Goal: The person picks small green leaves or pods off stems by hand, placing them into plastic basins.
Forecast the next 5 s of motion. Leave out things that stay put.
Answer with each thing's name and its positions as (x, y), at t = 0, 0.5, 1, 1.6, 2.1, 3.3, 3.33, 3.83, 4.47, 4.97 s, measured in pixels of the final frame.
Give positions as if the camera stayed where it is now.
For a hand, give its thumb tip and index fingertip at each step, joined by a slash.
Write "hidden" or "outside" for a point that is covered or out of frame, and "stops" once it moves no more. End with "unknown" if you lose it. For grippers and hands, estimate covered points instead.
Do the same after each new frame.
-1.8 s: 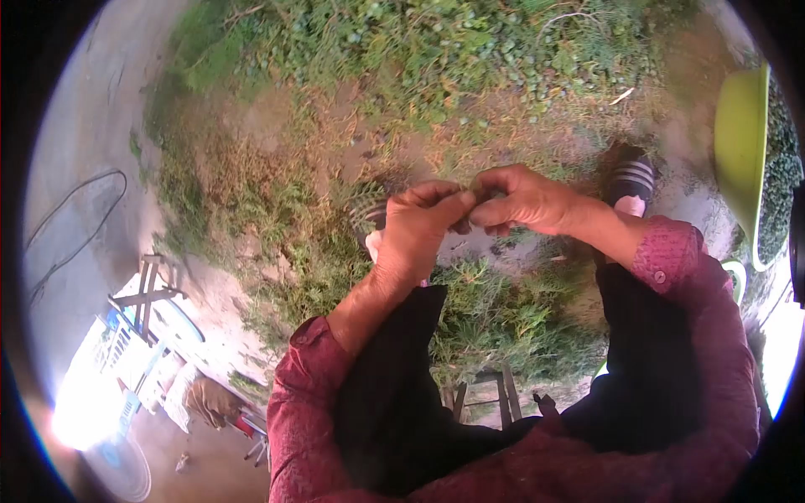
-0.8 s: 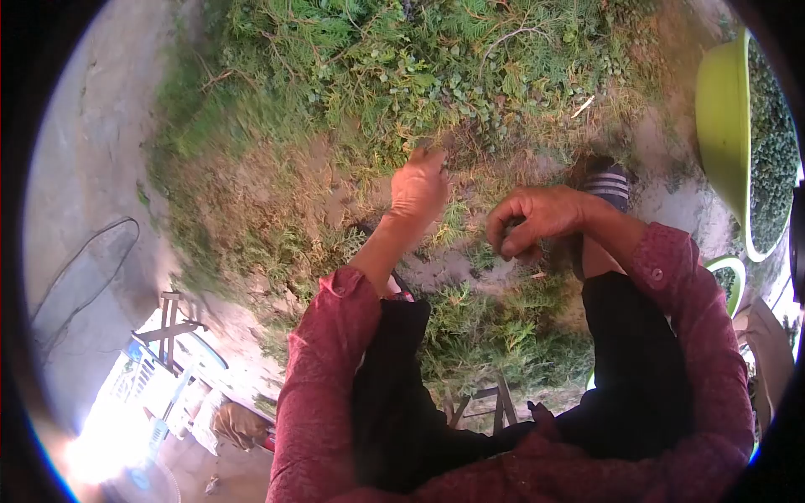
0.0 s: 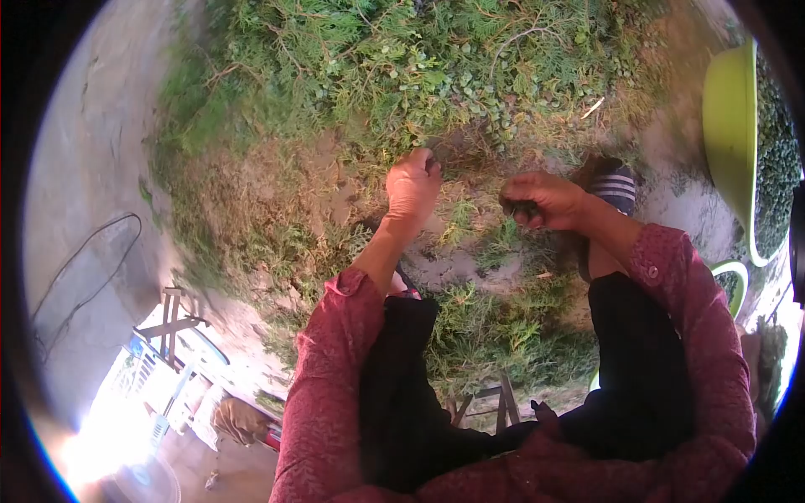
handful of green cypress cones: (521, 207) (515, 207) (517, 209) (510, 200) (505, 207) (448, 280) (430, 298) (498, 437) outside outside
small cluster of cypress cones: (430, 165) (423, 159) (395, 170) (442, 183) (475, 193) hidden hidden hidden hidden hidden
left hand: (434, 163)/(428, 156) (441, 162)/(430, 148) (404, 165)/(400, 163) (451, 182)/(447, 171) (479, 202)/(474, 197) (429, 289)/(422, 279) (415, 310)/(409, 298) outside (384, 493)/(379, 484) (392, 481)/(391, 467)
right hand: (506, 190)/(505, 199) (500, 186)/(496, 196) (503, 191)/(502, 201) (497, 181)/(492, 192) (489, 190)/(483, 190) (431, 284)/(423, 264) (415, 309)/(411, 289) outside outside unknown

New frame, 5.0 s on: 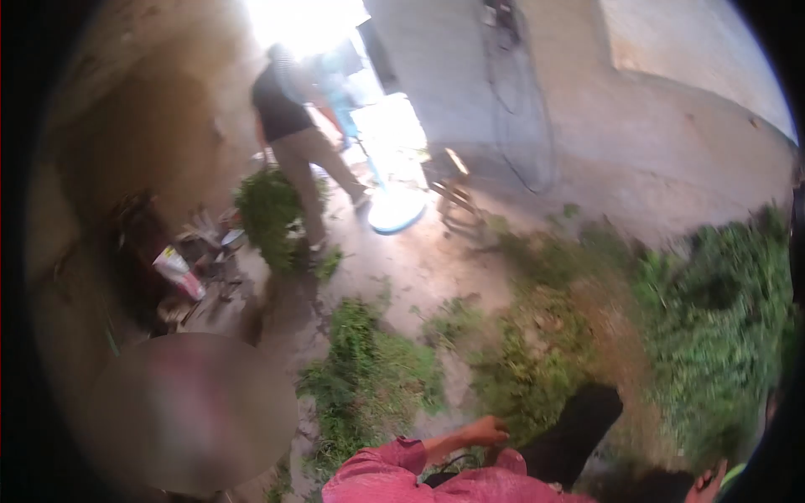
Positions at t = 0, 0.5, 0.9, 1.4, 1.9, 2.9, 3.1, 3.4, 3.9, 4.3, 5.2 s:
left hand: (507, 437)/(507, 434) (505, 469)/(505, 463) (474, 501)/(475, 498) outside (504, 464)/(507, 458) (513, 460)/(515, 454) (514, 458)/(516, 453) (566, 413)/(567, 408) (525, 455)/(527, 451) (518, 457)/(515, 453) (550, 432)/(545, 431)

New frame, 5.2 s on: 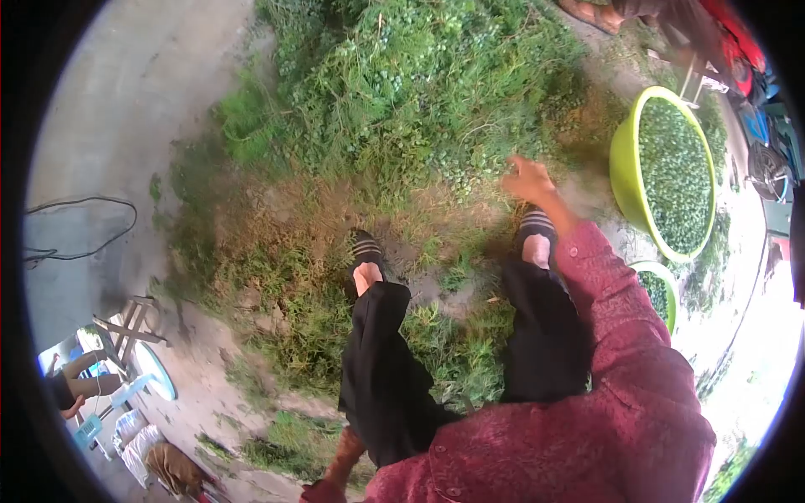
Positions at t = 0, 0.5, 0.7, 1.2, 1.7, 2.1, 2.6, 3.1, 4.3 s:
cypress branch with a curved stem: (501, 138) (484, 128) (442, 151) (423, 171) (422, 167) (418, 171) (421, 160) (385, 162) (413, 175)
left hand: (374, 417)/(373, 410) (355, 291)/(352, 288) (384, 242)/(381, 239) (422, 199)/(407, 203) (403, 170)/(403, 172) (380, 170)/(384, 170) (387, 147)/(398, 131) (395, 170)/(398, 167) (383, 161)/(400, 159)
right hand: (504, 179)/(512, 157) (474, 157)/(478, 142) (449, 192)/(442, 183) (455, 217)/(447, 205) (455, 226)/(443, 209) (466, 173)/(462, 167) (437, 174)/(430, 160) (444, 182)/(442, 176) (447, 151)/(442, 150)

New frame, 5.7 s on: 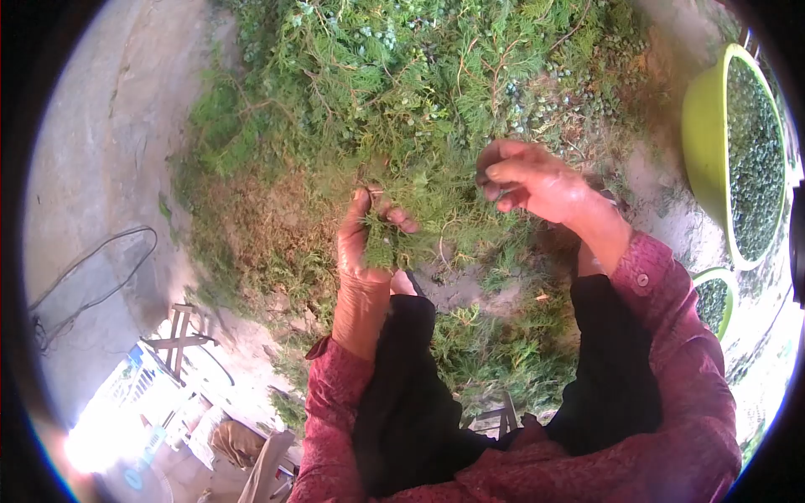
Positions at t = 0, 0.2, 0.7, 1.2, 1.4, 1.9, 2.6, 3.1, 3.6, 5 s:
cypress branch with a curved stem: (405, 207) (412, 208) (414, 214) (407, 213) (409, 215) (418, 219) (399, 202) (411, 207) (415, 219) (407, 209)
handful of green cypress cones: (491, 185) (486, 188) (474, 195) (462, 203) (457, 207) (462, 203) (470, 196) hidden hidden hidden
left hand: (358, 193)/(372, 198) (364, 194)/(379, 195) (371, 192)/(387, 194) (362, 195)/(379, 197) (367, 195)/(386, 194) (368, 201)/(390, 192) (366, 198)/(390, 183) (383, 197)/(406, 186) (398, 202)/(401, 201) (385, 196)/(412, 186)
right hand: (489, 171)/(483, 171) (463, 194)/(453, 184) (439, 206)/(435, 191) (451, 184)/(452, 193) (442, 187)/(450, 197) (507, 186)/(513, 191) (442, 220)/(448, 215) (432, 224)/(449, 215) (432, 236)/(433, 219) (431, 215)/(437, 197)

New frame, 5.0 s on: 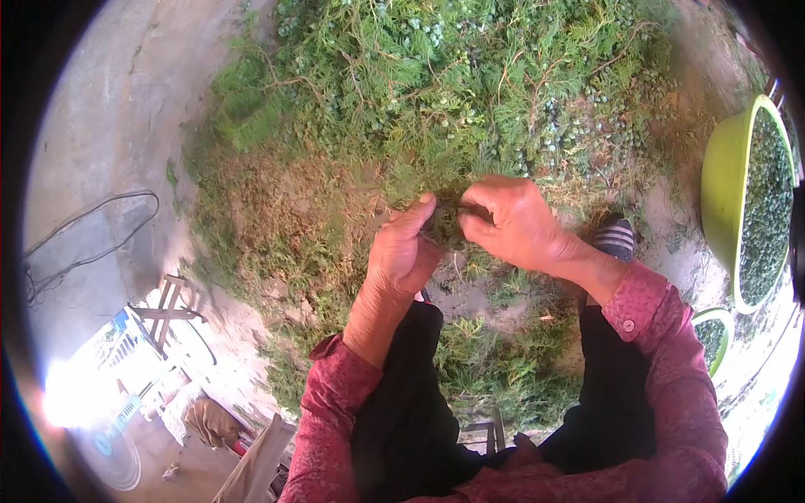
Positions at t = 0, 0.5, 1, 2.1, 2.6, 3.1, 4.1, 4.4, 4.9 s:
cypress branch with a curved stem: (440, 211) (437, 216) (441, 216) (439, 232) (448, 235) (425, 198) (409, 192) (417, 193) (418, 195)
handful of green cypress cones: hidden (514, 203) hidden hidden hidden hidden (475, 283) (477, 271) (481, 252)
left hand: (418, 194)/(447, 189) (410, 195)/(428, 191) (417, 194)/(440, 187) (429, 200)/(446, 199) (436, 203)/(452, 204) (392, 185)/(417, 176) (371, 190)/(395, 176) (377, 189)/(399, 174) (378, 190)/(409, 177)
right hand: (466, 221)/(473, 204) (492, 216)/(489, 216) (463, 219)/(474, 198) (457, 224)/(459, 208) (467, 219)/(467, 212) (447, 249)/(449, 253) (464, 292)/(458, 292) (459, 229)/(458, 230) (434, 224)/(443, 219)

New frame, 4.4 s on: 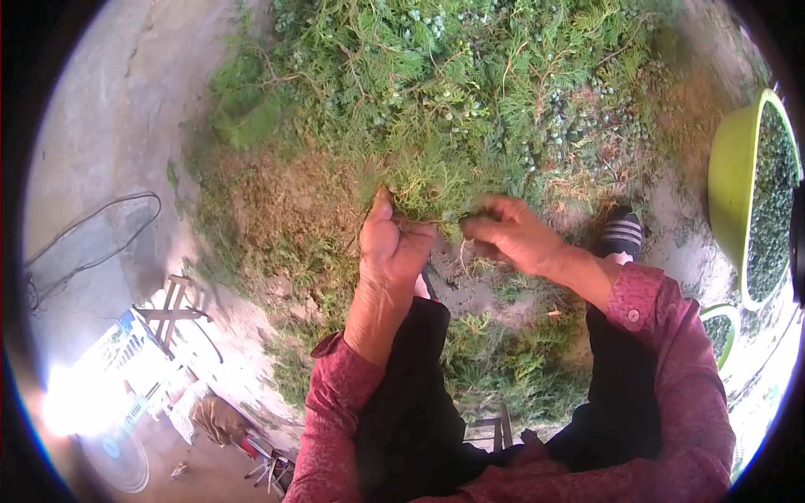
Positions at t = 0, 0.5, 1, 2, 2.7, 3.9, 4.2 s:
cypress branch with a curved stem: (421, 189) (423, 191) (392, 222) (353, 247) hidden hidden hidden
leafy cypress sprig: hidden hidden (472, 204) (472, 204) (472, 204) (459, 172) (511, 220)
handful of green cypress cones: (485, 270) (489, 251) (491, 233) (588, 215) hidden hidden hidden
left hand: (380, 186)/(402, 170) (381, 187)/(413, 173) (371, 193)/(390, 197) (341, 234)/(357, 233) (473, 251)/(466, 221) (416, 220)/(417, 212) (492, 228)/(514, 234)
right hand: (466, 226)/(465, 227) (439, 222)/(449, 216) (482, 221)/(477, 220) (587, 197)/(579, 208) (722, 399)/(723, 398) (596, 232)/(596, 216) (536, 217)/(520, 199)

